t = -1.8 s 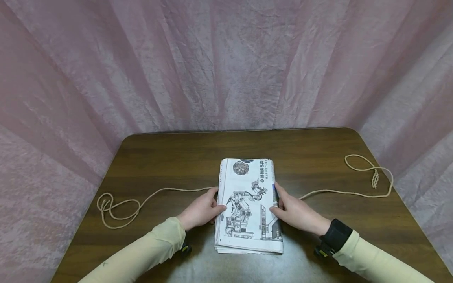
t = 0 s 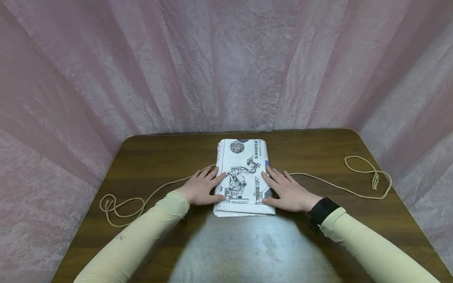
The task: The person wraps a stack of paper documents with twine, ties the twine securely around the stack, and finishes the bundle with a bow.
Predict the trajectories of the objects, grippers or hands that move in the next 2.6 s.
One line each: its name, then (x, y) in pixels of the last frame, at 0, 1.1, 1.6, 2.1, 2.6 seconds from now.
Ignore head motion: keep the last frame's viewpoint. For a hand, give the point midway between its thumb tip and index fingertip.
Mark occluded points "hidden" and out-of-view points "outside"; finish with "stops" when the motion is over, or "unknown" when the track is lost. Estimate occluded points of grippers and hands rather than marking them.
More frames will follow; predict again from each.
length of beige twine: (210, 167) (206, 176) (203, 178) stops
left hand: (223, 184) (194, 177) (158, 180) (127, 195) (125, 200)

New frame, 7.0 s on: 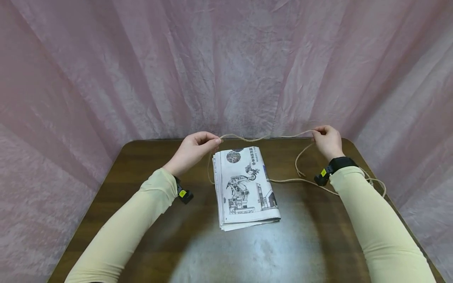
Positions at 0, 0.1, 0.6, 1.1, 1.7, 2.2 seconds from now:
length of beige twine: hidden (250, 141) (236, 149) (239, 148) (240, 148) hidden

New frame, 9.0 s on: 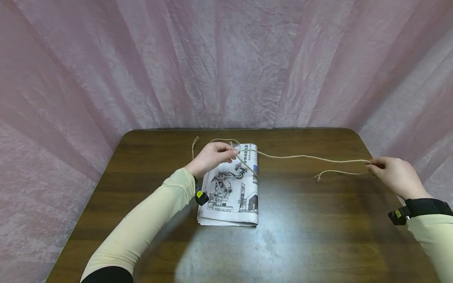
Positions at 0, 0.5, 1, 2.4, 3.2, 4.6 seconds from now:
length of beige twine: (248, 166) (249, 165) (249, 166) (253, 179) (257, 172) (256, 173)
left hand: (235, 153) (237, 151) (239, 151) (240, 168) (238, 165) (238, 163)
right hand: (361, 166) (332, 167) (279, 178) (248, 174) (281, 130) (268, 167)

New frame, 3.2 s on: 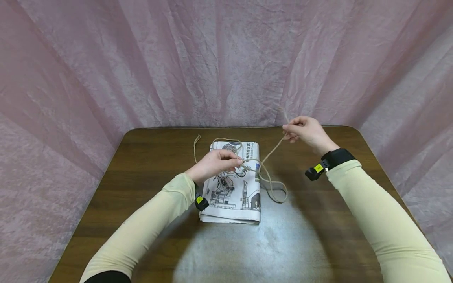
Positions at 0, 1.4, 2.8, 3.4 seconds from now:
right hand: (282, 128) (270, 164) (262, 167) unknown

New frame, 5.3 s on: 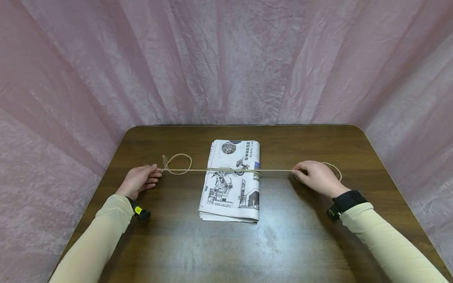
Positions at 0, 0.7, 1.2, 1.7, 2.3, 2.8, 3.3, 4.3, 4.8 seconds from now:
left hand: (157, 167) (147, 158) (131, 156) unknown
right hand: (289, 172) (302, 171) (329, 156) (302, 161) (261, 170) (260, 173) (263, 172) (268, 164) (262, 150)

